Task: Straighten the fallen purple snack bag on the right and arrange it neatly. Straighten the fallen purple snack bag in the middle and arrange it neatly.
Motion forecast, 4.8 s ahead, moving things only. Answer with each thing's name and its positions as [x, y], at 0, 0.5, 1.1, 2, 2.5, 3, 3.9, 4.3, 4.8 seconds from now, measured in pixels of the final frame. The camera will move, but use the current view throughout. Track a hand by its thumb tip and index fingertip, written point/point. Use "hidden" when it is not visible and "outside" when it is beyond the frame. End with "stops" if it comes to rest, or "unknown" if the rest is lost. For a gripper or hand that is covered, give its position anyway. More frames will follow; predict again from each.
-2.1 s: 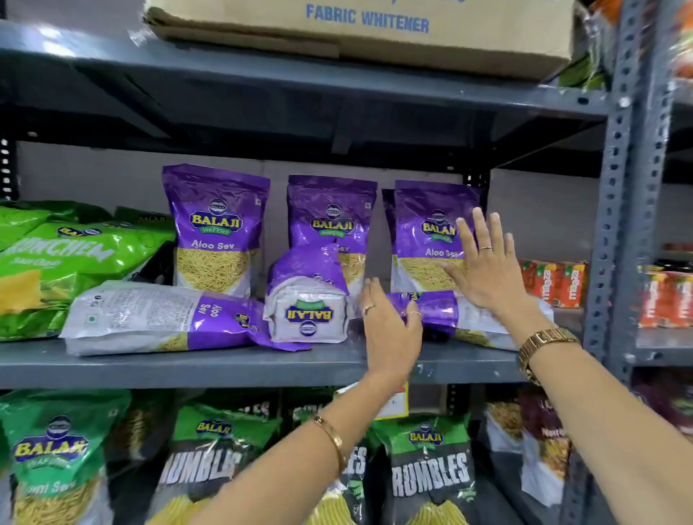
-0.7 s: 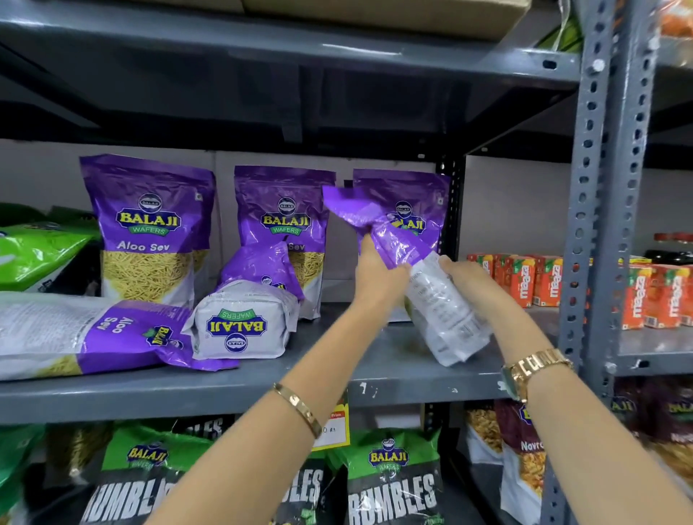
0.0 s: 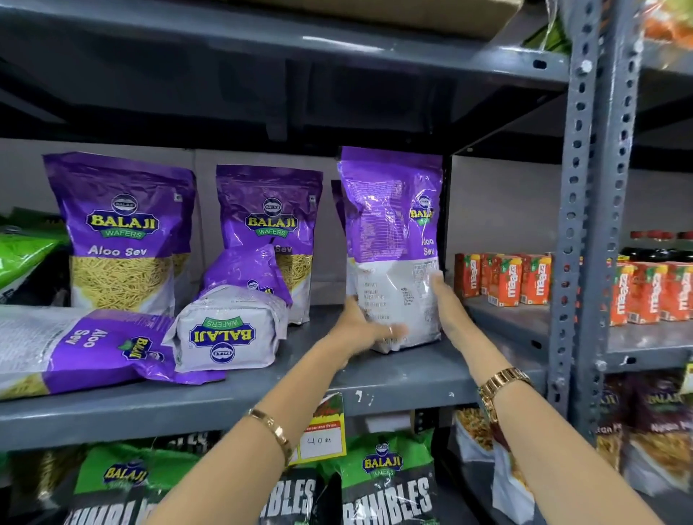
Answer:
purple Aloo Sev snack bag: [392, 251] [395, 251] [405, 252] [404, 255] [402, 248] [420, 247] [426, 250] stops
purple Aloo Sev snack bag: [232, 308] [232, 308] [232, 308] [232, 308] [232, 308] [232, 308] [232, 308] [233, 307] [234, 291]
left hand: [407, 328]/[373, 302] [392, 338]/[368, 311] [364, 319]/[373, 313] [411, 335]/[380, 301] [378, 322]/[367, 311] [392, 348]/[368, 306] [240, 268]/[228, 241] [210, 293]/[177, 312] [218, 306]/[208, 314]
right hand: [431, 268]/[421, 278] [430, 280]/[433, 297] [457, 271]/[439, 312] [427, 279]/[417, 292] [416, 286]/[441, 292] [430, 293]/[445, 298] [339, 282]/[342, 275] [268, 286]/[273, 307] [267, 304]/[266, 308]

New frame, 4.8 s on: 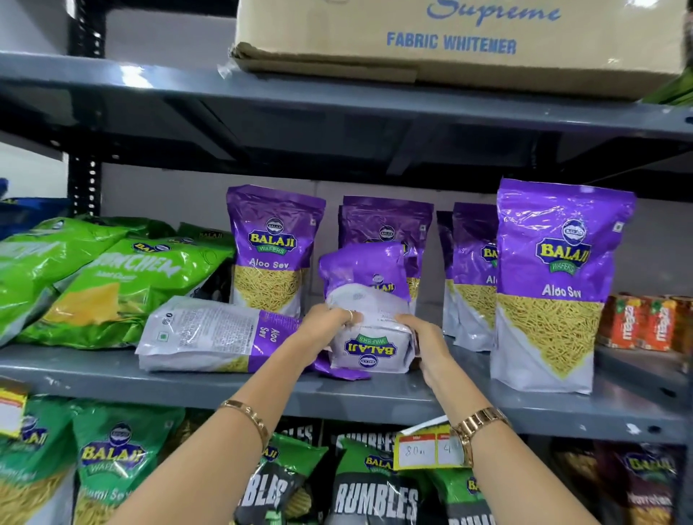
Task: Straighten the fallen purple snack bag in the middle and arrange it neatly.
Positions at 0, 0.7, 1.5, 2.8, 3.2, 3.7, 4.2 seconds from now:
purple Aloo Sev snack bag: [368, 306] [398, 277] [397, 282] [402, 281] [400, 282] [408, 284] [407, 285]
left hand: [356, 318]/[345, 324] [380, 348]/[349, 293] [397, 297]/[377, 310] [375, 330]/[366, 334] [374, 333]/[353, 335] [375, 346]/[357, 354] [312, 349]/[294, 319]
right hand: [394, 320]/[393, 324] [416, 337]/[430, 304] [423, 306]/[422, 319] [420, 306]/[432, 319] [425, 309]/[431, 309] [436, 322]/[439, 320] [394, 351]/[393, 334]

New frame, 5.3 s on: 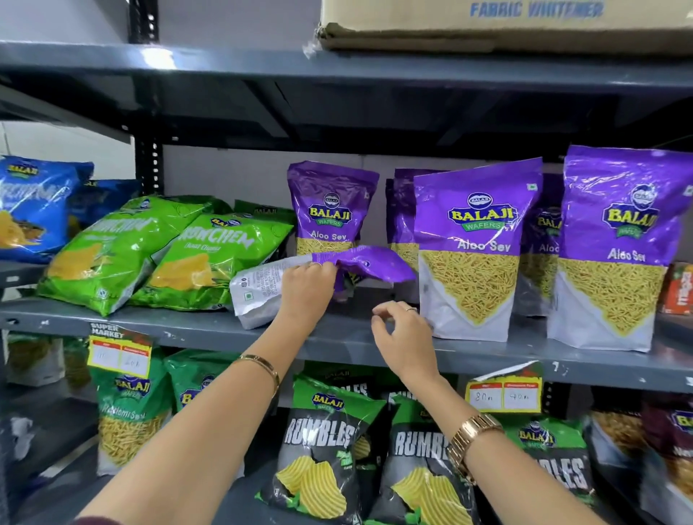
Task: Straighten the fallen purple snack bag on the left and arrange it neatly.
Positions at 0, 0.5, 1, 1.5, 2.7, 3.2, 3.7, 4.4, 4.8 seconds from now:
purple Aloo Sev snack bag: [314, 279] [321, 243] [303, 238] [315, 239] stops
left hand: [327, 313]/[319, 303] [321, 222]/[318, 226] [276, 229]/[299, 235] [297, 258]/[296, 269] [324, 302]/[288, 266] [294, 293]/[286, 281] [285, 290]/[281, 276] [313, 283]/[291, 255] [435, 298]/[396, 264]
right hand: [377, 315]/[372, 311] [368, 274]/[361, 276] [312, 267]/[318, 255] [311, 294]/[324, 264] [339, 257]/[334, 265] [333, 269]/[344, 278] [323, 288]/[347, 281] [380, 256]/[388, 241] [488, 197]/[476, 174]

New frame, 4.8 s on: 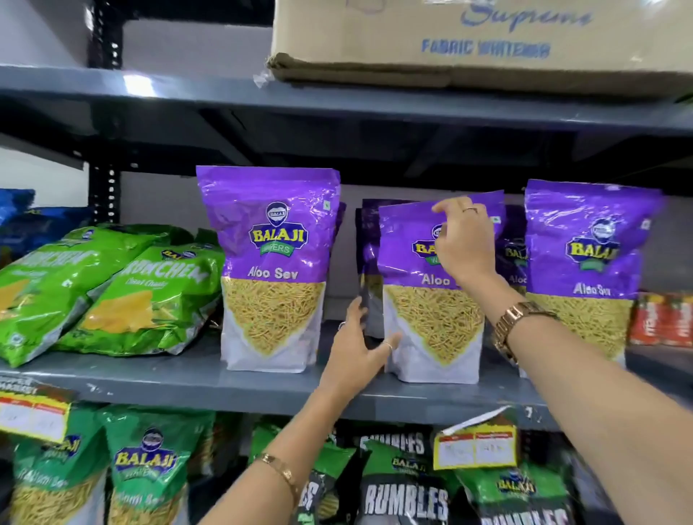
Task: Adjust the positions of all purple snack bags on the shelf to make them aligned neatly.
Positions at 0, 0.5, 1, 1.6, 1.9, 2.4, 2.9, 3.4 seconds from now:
purple Aloo Sev snack bag: [586, 278] [586, 278] [586, 278] [586, 278] [586, 278] [579, 284] [574, 279] [572, 281]
purple Aloo Sev snack bag: [435, 288] [436, 289] [426, 278] stops
left hand: [401, 338]/[361, 300] [430, 361]/[403, 324] [413, 350]/[387, 335] [416, 345]/[377, 303] [473, 354]/[460, 304] [581, 373]/[520, 313] [564, 368]/[515, 321] [563, 366]/[510, 325]
right hand: [452, 230]/[439, 206] [426, 211]/[426, 204] [424, 169]/[422, 170] [458, 173]/[450, 166] [540, 182]/[528, 173] [607, 191]/[598, 177] [594, 178]/[586, 177] [593, 183]/[580, 175]

